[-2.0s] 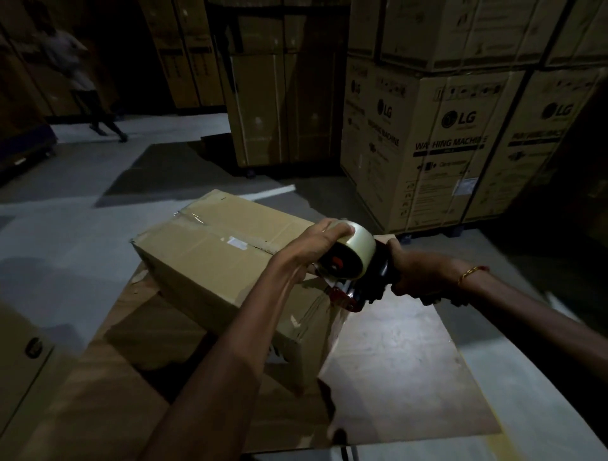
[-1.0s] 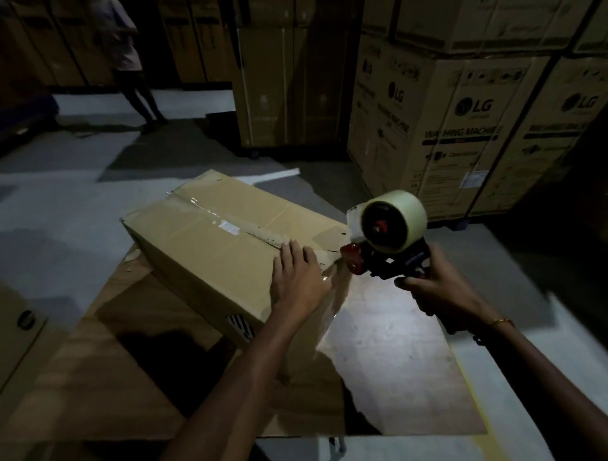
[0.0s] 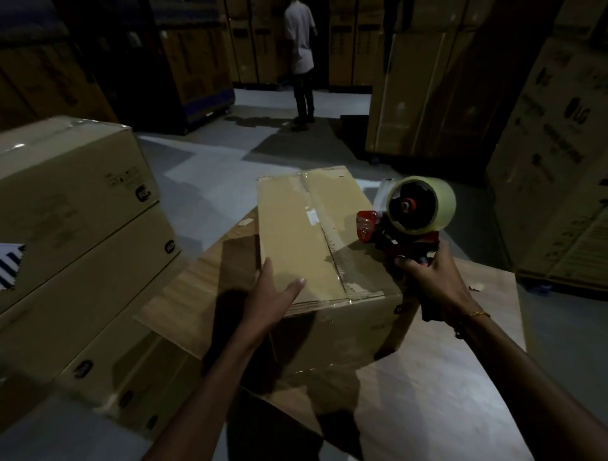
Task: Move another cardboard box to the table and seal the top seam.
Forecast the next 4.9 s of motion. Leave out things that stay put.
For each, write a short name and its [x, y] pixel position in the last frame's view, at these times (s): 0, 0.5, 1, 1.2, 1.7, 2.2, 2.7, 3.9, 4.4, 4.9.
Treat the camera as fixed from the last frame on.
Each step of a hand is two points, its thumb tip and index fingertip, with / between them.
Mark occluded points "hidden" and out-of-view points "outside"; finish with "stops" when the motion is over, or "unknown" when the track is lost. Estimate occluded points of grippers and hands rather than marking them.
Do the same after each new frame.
brown cardboard box: [328, 261] [368, 258] [406, 269] [401, 269] [395, 270] stops
red and black tape dispenser: [410, 226] [447, 241] [465, 269] [466, 258] [428, 220] [418, 242] [420, 245] [369, 260] [371, 262] [370, 266]
left hand: [308, 277]/[274, 258] [330, 245]/[317, 226] [367, 241]/[365, 222] [372, 240]/[376, 232] [392, 244]/[394, 282] [368, 251]/[368, 248] [367, 255]/[369, 238] [320, 228]/[319, 215] [319, 229]/[319, 216] [319, 229]/[320, 222]
right hand: [398, 260]/[417, 236] [429, 283]/[458, 260] [444, 308]/[482, 292] [442, 301]/[481, 283] [406, 270]/[447, 244] [393, 292]/[432, 259] [403, 296]/[440, 260] [373, 305]/[397, 271] stops

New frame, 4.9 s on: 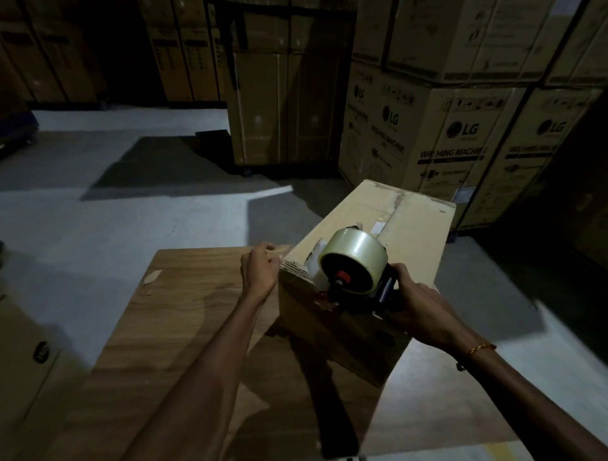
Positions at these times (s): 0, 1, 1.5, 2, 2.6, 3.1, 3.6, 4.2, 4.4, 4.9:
brown cardboard box: [363, 269] [363, 269] [368, 268] [370, 270] [369, 272] [368, 271] [366, 272] [360, 264] [360, 256] [360, 256]
red and black tape dispenser: [353, 276] [345, 267] [391, 287] [393, 288] [452, 317] [450, 315] [454, 326] [418, 307] stops
left hand: [277, 257]/[273, 249] [300, 263]/[289, 269] [299, 261]/[283, 265] [330, 304]/[310, 263] [355, 289]/[310, 262] [390, 320]/[370, 277] [397, 321]/[372, 275] [364, 261]/[358, 267] [433, 243]/[402, 260] [444, 258]/[426, 261]
right hand: [373, 310]/[382, 271] [379, 296]/[379, 263] [426, 326]/[423, 286] [425, 323]/[428, 292] [497, 357]/[492, 310] [494, 363]/[487, 314] [501, 366]/[495, 319] [459, 341]/[459, 310] [456, 337]/[452, 304] [453, 342]/[453, 318]

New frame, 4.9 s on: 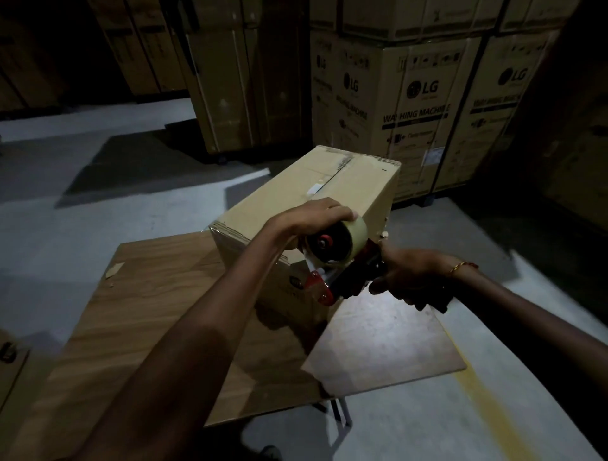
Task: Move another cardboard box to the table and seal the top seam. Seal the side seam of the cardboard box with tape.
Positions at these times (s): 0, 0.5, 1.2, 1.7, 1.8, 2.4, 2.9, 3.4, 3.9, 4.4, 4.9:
red and black tape dispenser: [342, 259] [360, 279] [385, 315] [379, 303] stops
left hand: [353, 209]/[344, 216] [355, 284]/[340, 230] [364, 331]/[361, 280] [345, 315]/[346, 303] [336, 316]/[341, 317] [289, 273]/[289, 277] [294, 273]/[293, 278] [263, 265]/[268, 266] [243, 248]/[242, 249] [250, 241]/[236, 233] [265, 231]/[227, 231]
right hand: [372, 287]/[376, 266] [382, 311]/[383, 274] [412, 348]/[409, 316] [377, 292]/[372, 284] [353, 284]/[350, 279] [302, 280]/[307, 268] [303, 282]/[309, 267] [287, 262]/[297, 258] [261, 257]/[279, 250] [268, 254]/[274, 245] [277, 249]/[284, 248]

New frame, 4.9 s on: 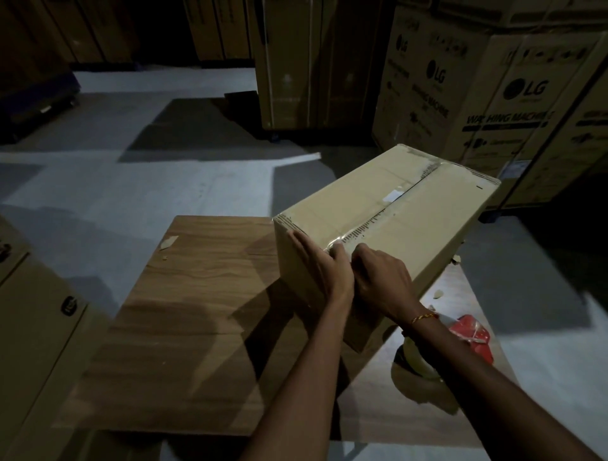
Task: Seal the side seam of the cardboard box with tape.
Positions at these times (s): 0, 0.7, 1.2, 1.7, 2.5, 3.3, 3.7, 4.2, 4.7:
brown cardboard box: [382, 235] [380, 231] [376, 230] [341, 228] [342, 231] [295, 272] [286, 292] [260, 309] [240, 311]
left hand: [337, 242]/[295, 233] [288, 211]/[285, 216] [283, 215]/[280, 220] [264, 214]/[256, 198] [391, 202]/[379, 186] [372, 201]/[367, 188] [371, 208]/[366, 212] [308, 198]/[299, 210] [329, 202]/[326, 204]
right hand: [352, 267]/[359, 268] [321, 257]/[342, 250] [357, 279]/[365, 258] [310, 270]/[307, 259] [419, 181]/[418, 173] [380, 215]/[385, 203] [375, 231]/[380, 221] [353, 252]/[359, 239] [348, 252]/[357, 234]

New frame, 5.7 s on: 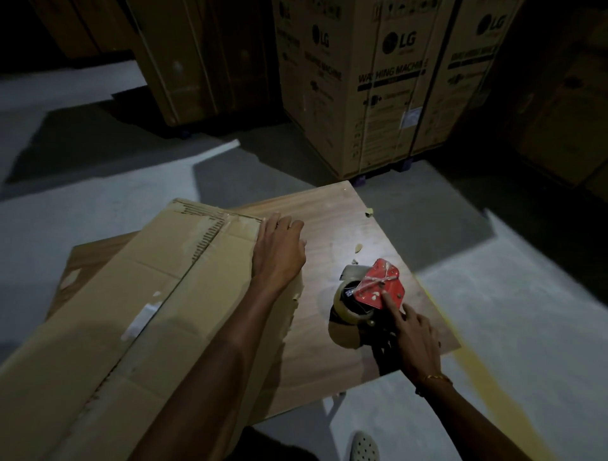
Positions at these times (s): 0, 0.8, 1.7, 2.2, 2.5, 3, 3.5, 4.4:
brown cardboard box: [161, 333] [170, 334] [172, 326] stops
red and black tape dispenser: [371, 297] [357, 188] [218, 118] [217, 129] [232, 140] [242, 177] stops
left hand: [300, 239]/[299, 223] [287, 213]/[291, 208] [189, 190]/[210, 200] [196, 190]/[200, 186] [166, 173]/[169, 182] [172, 192]/[173, 201] [171, 193]/[173, 201] [178, 198]/[169, 209]
right hand: [385, 331]/[388, 289] [363, 212]/[377, 190] [232, 143]/[245, 118] [231, 155]/[246, 124] [247, 169]/[259, 133] [255, 199]/[264, 166] stops

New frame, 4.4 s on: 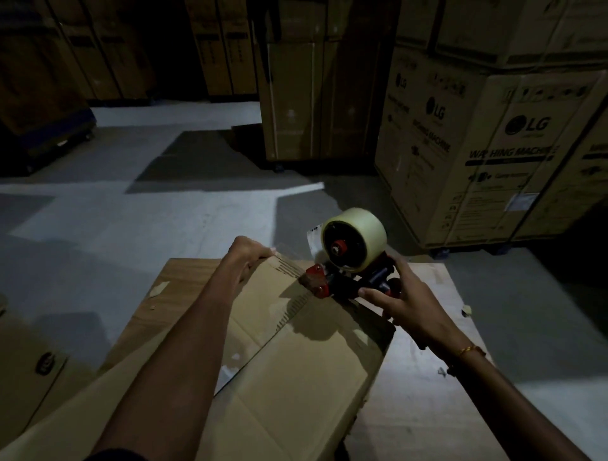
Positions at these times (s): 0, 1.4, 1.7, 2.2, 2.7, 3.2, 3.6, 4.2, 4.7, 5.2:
brown cardboard box: [237, 371] [218, 395] [212, 400] [216, 403] [212, 400] [214, 390] stops
red and black tape dispenser: [351, 259] [392, 282] [393, 285] [442, 309] [449, 330] [434, 327] [433, 324] [431, 336] [471, 361] [468, 401]
left hand: [277, 251]/[265, 258] [314, 271]/[288, 250] [341, 305]/[313, 266] [354, 293]/[314, 266] [355, 292]/[314, 267] [464, 277]/[415, 281] [458, 279]/[429, 272] [442, 322]/[423, 278] [461, 390]/[448, 307] [453, 437]/[443, 364]
right hand: [361, 292]/[377, 256] [414, 318]/[419, 271] [414, 321]/[420, 271] [476, 352]/[470, 297] [493, 373]/[474, 318] [463, 357]/[458, 311] [464, 357]/[458, 322] [452, 368]/[464, 319] [480, 406]/[494, 348] [497, 440]/[490, 394]

